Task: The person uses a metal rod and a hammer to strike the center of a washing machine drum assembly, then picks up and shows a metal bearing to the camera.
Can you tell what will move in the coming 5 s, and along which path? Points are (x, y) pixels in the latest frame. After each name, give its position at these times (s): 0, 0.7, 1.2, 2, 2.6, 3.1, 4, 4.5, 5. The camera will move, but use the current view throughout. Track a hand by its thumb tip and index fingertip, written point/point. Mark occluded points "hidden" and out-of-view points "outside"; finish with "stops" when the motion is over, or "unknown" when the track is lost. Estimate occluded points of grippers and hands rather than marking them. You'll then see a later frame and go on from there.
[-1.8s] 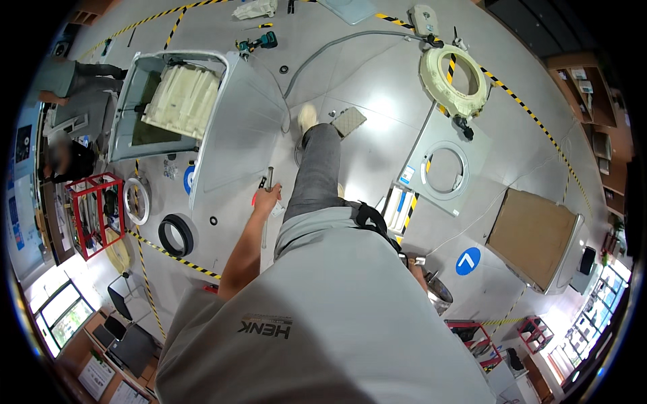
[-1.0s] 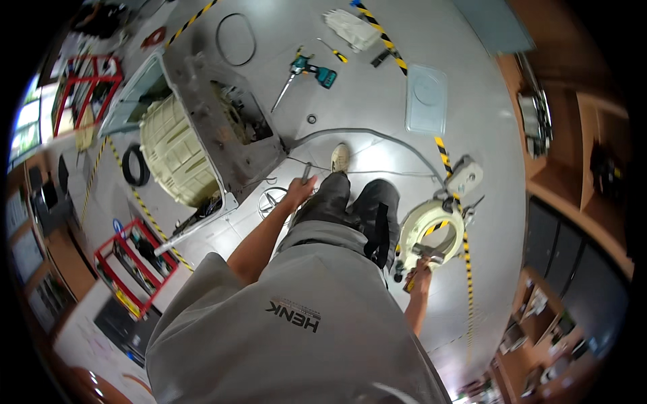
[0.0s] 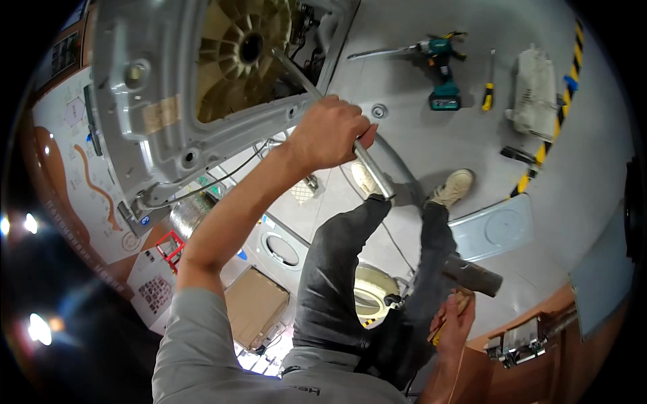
long steel rod: (336, 121) (344, 93) (313, 63) (315, 58) (318, 49) (307, 48) (319, 52) (323, 48) (326, 58)
hammer with wooden handle: (460, 299) (430, 135) (429, 130) (397, 114) (453, 145) (422, 121) (455, 158) (438, 137) (441, 135)
left hand: (366, 132)/(351, 137) (361, 85)/(347, 90) (336, 55)/(319, 61) (338, 51)/(329, 52) (338, 43)/(325, 47) (325, 47)/(320, 45) (336, 47)/(326, 49) (334, 46)/(324, 47) (339, 52)/(327, 56)
right hand: (453, 294)/(454, 289) (425, 132)/(424, 127) (423, 130)/(422, 119) (440, 135)/(435, 127) (460, 145)/(452, 133) (427, 120)/(420, 119) (453, 143)/(445, 139) (437, 128)/(432, 126) (442, 126)/(435, 126)

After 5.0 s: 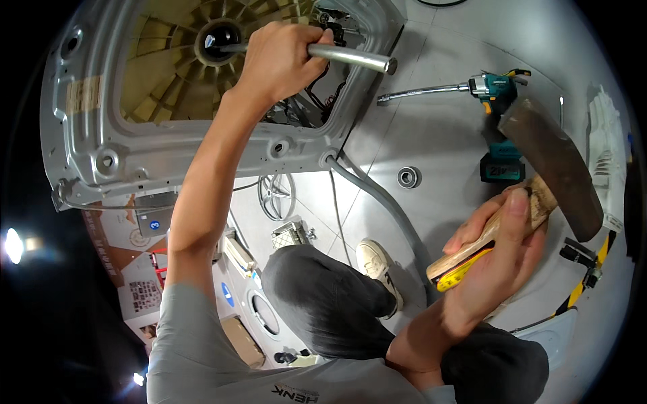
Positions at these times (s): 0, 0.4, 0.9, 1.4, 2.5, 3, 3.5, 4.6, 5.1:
long steel rod: (306, 48) (306, 48) (297, 46) (301, 36) (297, 42) (308, 47) (306, 54) (302, 53) (303, 46)
hammer with wooden handle: (519, 212) (487, 198) (546, 249) (522, 231) (560, 269) (550, 250) (517, 225) (504, 228) (533, 262)
left hand: (329, 39)/(311, 47) (329, 35)/(302, 47) (314, 39)/(296, 42) (310, 36)/(294, 38) (306, 42)/(300, 39) (306, 54)/(310, 45) (310, 59)/(311, 54) (321, 47)/(303, 51) (323, 44)/(309, 46)
right hand: (525, 187)/(506, 191) (481, 180)/(474, 184) (564, 232)/(545, 216) (527, 210)/(512, 205) (582, 255)/(566, 240) (567, 229)/(547, 219) (528, 201)/(511, 205) (510, 208)/(500, 205) (550, 243)/(538, 236)

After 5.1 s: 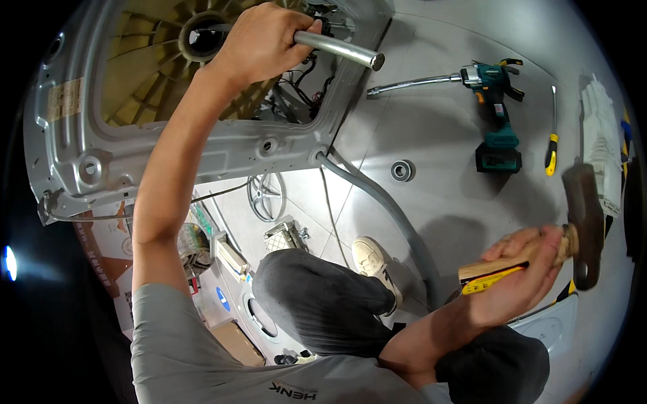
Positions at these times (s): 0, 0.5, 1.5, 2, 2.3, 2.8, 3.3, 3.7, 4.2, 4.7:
long steel rod: (291, 35) (298, 36) (298, 39) (301, 43) (292, 31) (277, 39) (285, 36) (294, 36) (298, 34) (288, 25)
hammer with wooden handle: (541, 250) (517, 220) (510, 191) (528, 211) (523, 202) (414, 123) (440, 120) (534, 229) (563, 249) (568, 254)
left hand: (312, 33)/(297, 36) (317, 33)/(300, 35) (315, 42)/(312, 38) (316, 38)/(305, 42) (311, 25)/(297, 31) (303, 33)/(290, 38) (290, 40)/(289, 35) (298, 36)/(298, 33) (310, 34)/(304, 35) (302, 32)/(303, 29)
right hand: (557, 230)/(544, 224) (530, 200)/(514, 204) (509, 162)/(494, 171) (539, 185)/(524, 193) (533, 178)/(519, 186) (441, 134)/(440, 133) (488, 174)/(484, 176) (517, 188)/(499, 186) (570, 202)/(553, 197) (595, 233)/(574, 226)

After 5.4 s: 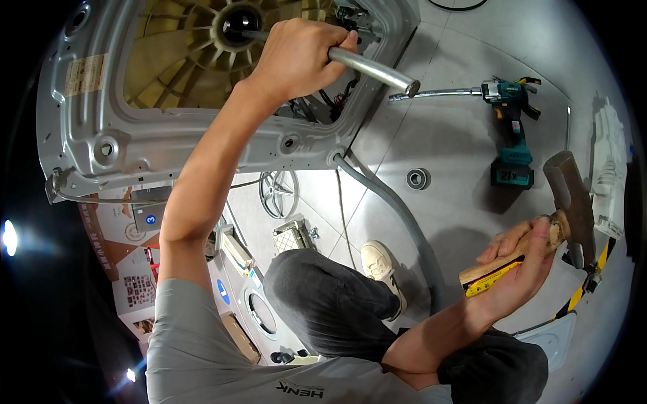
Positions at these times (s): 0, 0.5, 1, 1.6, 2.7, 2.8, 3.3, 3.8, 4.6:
long steel rod: (329, 53) (319, 68) (316, 60) (325, 56) (337, 53) (322, 53) (318, 60) (307, 45) (325, 36)
hammer with wooden handle: (535, 242) (527, 234) (523, 231) (534, 259) (480, 202) (467, 173) (511, 232) (510, 231) (544, 278)
left hand: (351, 43)/(333, 54) (346, 55)/(320, 66) (345, 50)/(316, 61) (350, 46)/(328, 55) (349, 55)/(345, 55) (339, 61)/(343, 57) (347, 46)/(321, 58) (339, 30)/(309, 42) (333, 30)/(325, 29)
right hand: (549, 222)/(532, 223) (537, 215)/(525, 215) (531, 211)/(519, 210) (543, 243)/(530, 237) (491, 197)/(478, 204) (468, 186)/(458, 198) (509, 216)/(500, 217) (511, 214)/(500, 215) (559, 262)/(543, 254)

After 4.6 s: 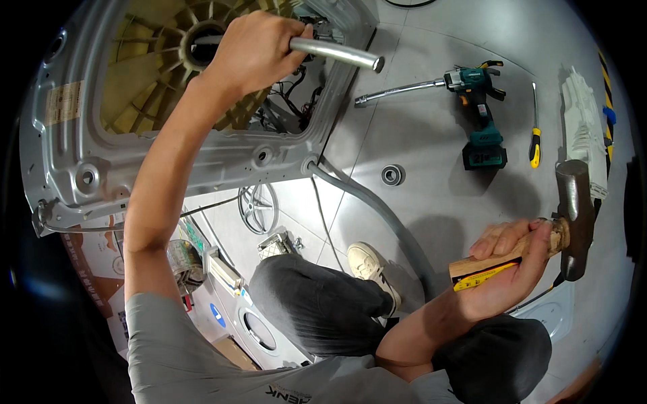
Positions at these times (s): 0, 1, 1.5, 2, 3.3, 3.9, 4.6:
hammer with wooden handle: (534, 243) (509, 215) (509, 209) (548, 229) (543, 252) (516, 221) (523, 224)
left hand: (297, 36)/(290, 37) (284, 33)/(286, 23) (274, 38)/(284, 25) (296, 55)/(299, 49) (294, 52)/(295, 48) (306, 46)/(305, 43) (307, 46)/(305, 42)
right hand: (547, 225)/(529, 221) (467, 169)/(452, 184) (508, 180)/(488, 179) (560, 210)/(544, 215) (556, 238)/(540, 233) (517, 198)/(506, 208) (535, 197)/(517, 208)

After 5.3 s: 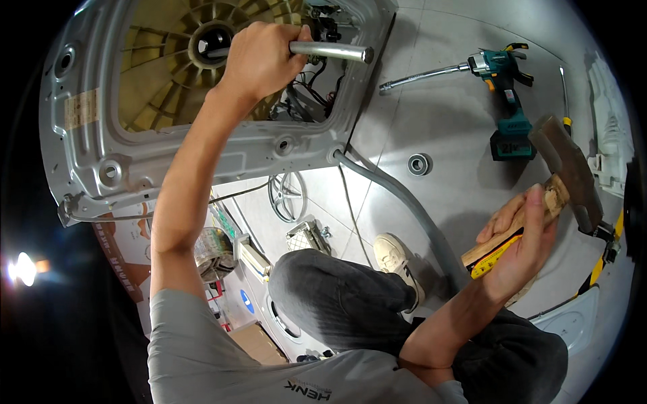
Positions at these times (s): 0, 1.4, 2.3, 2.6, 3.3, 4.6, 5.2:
long steel rod: (287, 47) (289, 39) (298, 46) (281, 57) (265, 50) (181, 366) (190, 330)
hammer with wooden handle: (537, 210) (488, 170) (573, 268) (479, 188) hidden hidden hidden
left hand: (300, 41)/(290, 47) (296, 46)/(300, 37) (303, 52)/(307, 45) (289, 65)/(295, 56) (303, 59)/(305, 57) (173, 348)/(188, 370) (195, 325)/(200, 337)
right hand: (545, 187)/(530, 198) (522, 188)/(501, 194) (587, 237)/(574, 236) (459, 162)/(458, 177) unknown

